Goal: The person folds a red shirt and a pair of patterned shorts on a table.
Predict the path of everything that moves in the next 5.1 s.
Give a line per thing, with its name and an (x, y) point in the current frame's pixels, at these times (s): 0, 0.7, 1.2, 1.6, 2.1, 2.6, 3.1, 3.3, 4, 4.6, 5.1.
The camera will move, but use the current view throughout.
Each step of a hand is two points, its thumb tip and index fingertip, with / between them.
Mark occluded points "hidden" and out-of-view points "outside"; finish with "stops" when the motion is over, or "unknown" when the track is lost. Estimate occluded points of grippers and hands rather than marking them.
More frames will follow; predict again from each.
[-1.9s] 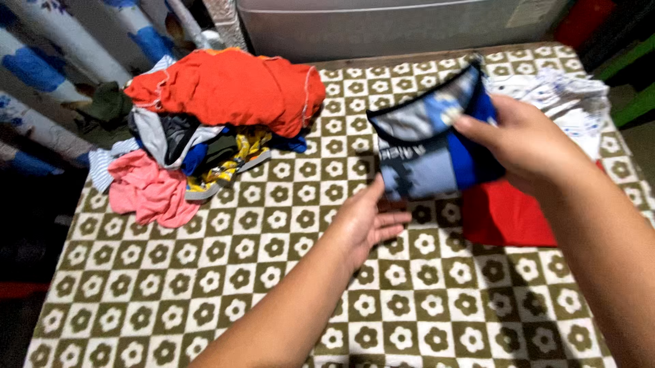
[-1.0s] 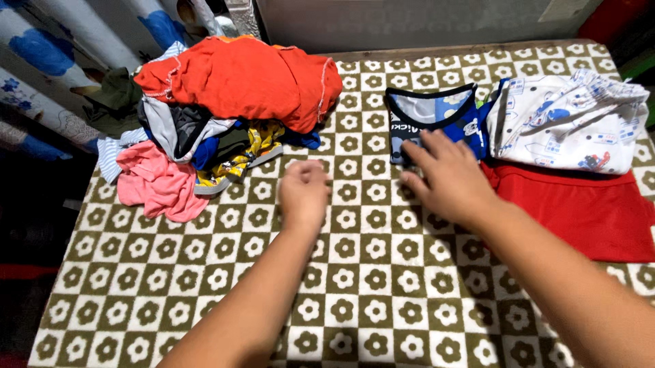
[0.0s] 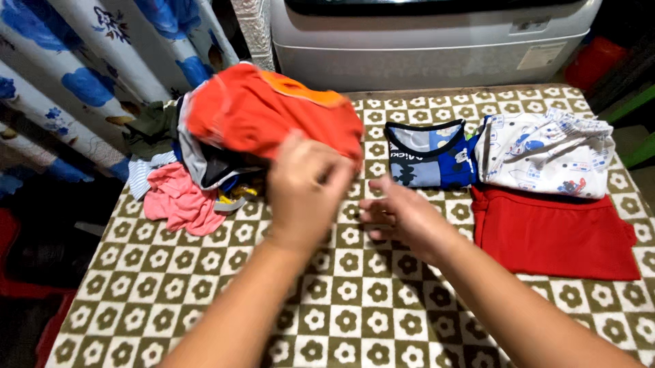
red shirt with orange collar: (274, 114) (378, 235) (381, 256) (370, 256) (390, 264) (394, 266) (389, 247) (395, 257) (389, 253) (416, 286) (411, 325)
left hand: (347, 160)/(339, 169) (328, 244)/(303, 194) (360, 234)/(341, 226) (342, 221)/(338, 220) (343, 195)/(362, 172) (389, 237)/(393, 209) (334, 219)/(375, 213) (323, 206)/(368, 198) (357, 237)/(397, 247) (350, 300)/(337, 285) (490, 288)/(479, 204)
right hand: (387, 179)/(367, 188) (439, 243)/(442, 254) (432, 269)/(439, 263) (388, 263)/(382, 247) (410, 263)/(408, 238) (420, 237)/(408, 239) (453, 187)/(415, 187) (434, 231)/(405, 227) (448, 230)/(400, 223) (487, 163)/(486, 186) (448, 213)/(434, 228)

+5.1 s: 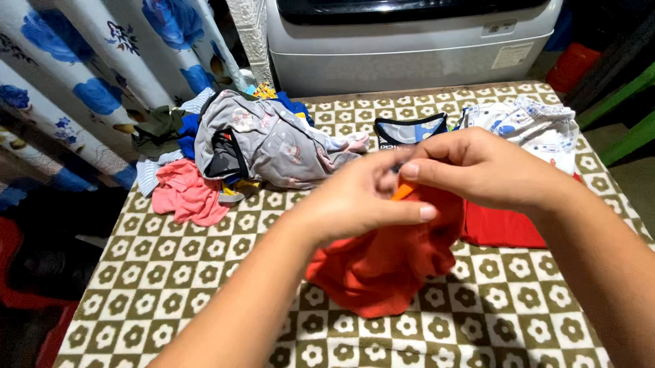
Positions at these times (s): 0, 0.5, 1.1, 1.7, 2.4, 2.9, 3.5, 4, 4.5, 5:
red shirt with orange collar: (384, 256) (411, 225) (374, 225) (381, 231) (385, 235) (394, 204) (389, 215) (408, 220) (437, 207) (387, 224)
left hand: (437, 210)/(434, 160) (408, 196)/(410, 214) (369, 145)/(406, 163) (390, 179)/(404, 161) (396, 202)/(397, 210) (353, 124)/(406, 138) (368, 154)/(385, 145) (398, 215)/(394, 179) (287, 183)/(264, 156) (215, 163)/(207, 152)
right hand: (413, 171)/(404, 189) (444, 127)/(424, 134) (443, 135)/(396, 178) (425, 179)/(409, 143) (424, 200)/(407, 191) (481, 130)/(412, 147) (440, 146)/(436, 120) (444, 151)/(415, 153) (550, 133)/(538, 125) (495, 191)/(482, 184)

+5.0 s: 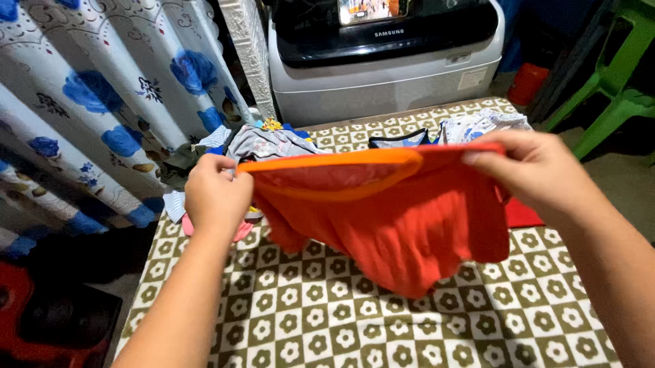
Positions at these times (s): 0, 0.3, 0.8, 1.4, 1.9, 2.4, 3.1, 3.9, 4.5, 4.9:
red shirt with orange collar: (387, 210) (378, 200) (386, 230) (348, 299) (355, 300) (348, 300) (349, 299) (327, 260) (342, 268) (338, 263)
left hand: (242, 177)/(234, 169) (247, 172)/(262, 169) (225, 243)/(227, 247) (240, 226)/(244, 235) (286, 263)/(264, 256) (252, 229)/(254, 234) (234, 252)/(221, 249) (283, 196)/(294, 182) (296, 229)/(293, 201) (338, 218)/(344, 205)
right hand: (463, 170)/(454, 168) (515, 135)/(502, 132) (568, 156)/(543, 157) (435, 205)/(446, 196) (440, 263)/(450, 268) (449, 251)/(454, 258) (456, 212)/(450, 210) (429, 237)/(430, 230) (428, 197)/(419, 199) (387, 205)/(383, 198)

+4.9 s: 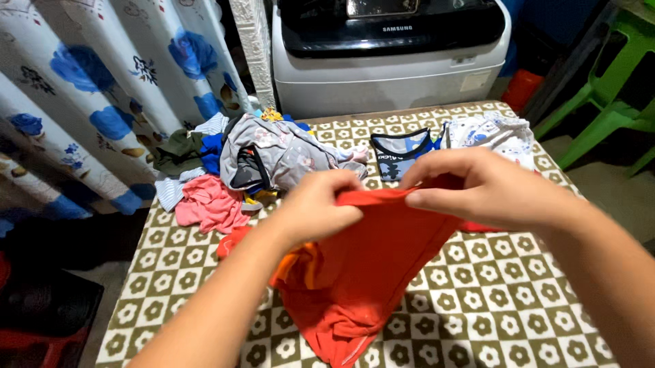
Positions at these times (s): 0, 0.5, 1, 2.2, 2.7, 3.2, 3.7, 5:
red shirt with orange collar: (353, 261) (366, 251) (353, 115) (353, 252) (345, 184) (347, 243) (351, 256) (349, 266)
left hand: (352, 215)/(358, 202) (244, 213)/(234, 202) (199, 95)/(189, 91) (252, 276)/(255, 282) (200, 163)/(216, 154) (220, 293)/(230, 281) (249, 313)/(243, 335) (348, 295)/(339, 260)
right hand: (408, 203)/(402, 196) (489, 206)/(496, 196) (544, 87)/(538, 60) (444, 235)/(439, 236) (474, 152)/(467, 157) (473, 266)/(466, 271) (461, 282)/(461, 289) (347, 295)/(339, 266)

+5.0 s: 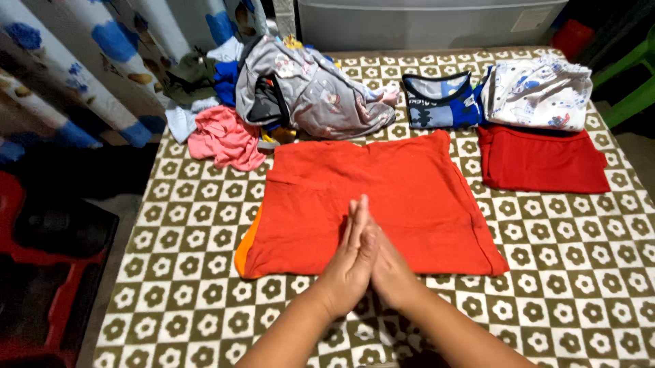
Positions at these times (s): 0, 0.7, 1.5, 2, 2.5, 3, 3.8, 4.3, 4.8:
left hand: (371, 232)/(362, 196) (298, 249)/(290, 220) (289, 241)/(278, 211) (275, 190)/(259, 167) (260, 177)/(256, 166) (244, 232)/(250, 219) (259, 208)/(252, 199) (301, 257)/(290, 212) (289, 238)/(287, 210)
right hand: (367, 233)/(359, 203) (431, 254)/(442, 216) (453, 248)/(462, 212) (333, 203)/(339, 177) (336, 197)/(337, 190) (335, 264)/(310, 239) (324, 254)/(307, 229) (303, 260)/(295, 221) (351, 221)/(346, 191)

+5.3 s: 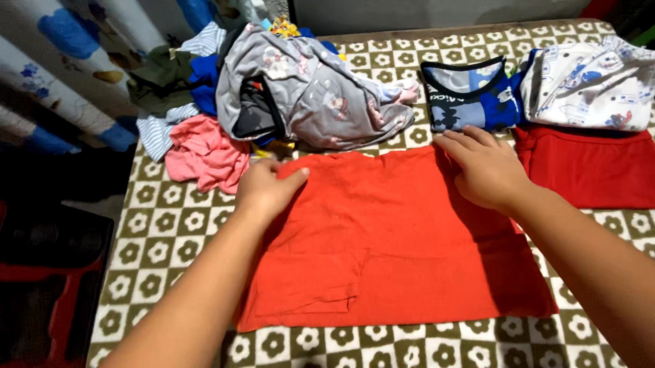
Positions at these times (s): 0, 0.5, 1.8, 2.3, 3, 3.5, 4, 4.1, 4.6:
red shirt with orange collar: (389, 240) (390, 242) (393, 264) (389, 272) (383, 272) (379, 271) (390, 273) stops
left hand: (303, 171)/(274, 157) (297, 160)/(305, 168) (252, 241)/(251, 234) (252, 286)/(250, 285) (275, 229)/(261, 245) (249, 211)/(240, 224) (285, 247)/(270, 227) (280, 248)/(268, 234) (283, 227)/(278, 235)
right hand: (467, 175)/(438, 137) (474, 167)/(476, 150) (536, 238)/(531, 235) (529, 283)/(525, 275) (470, 237)/(471, 215) (488, 230)/(509, 202) (346, 250)/(334, 229) (344, 246)/(332, 236) (353, 236)/(346, 234)

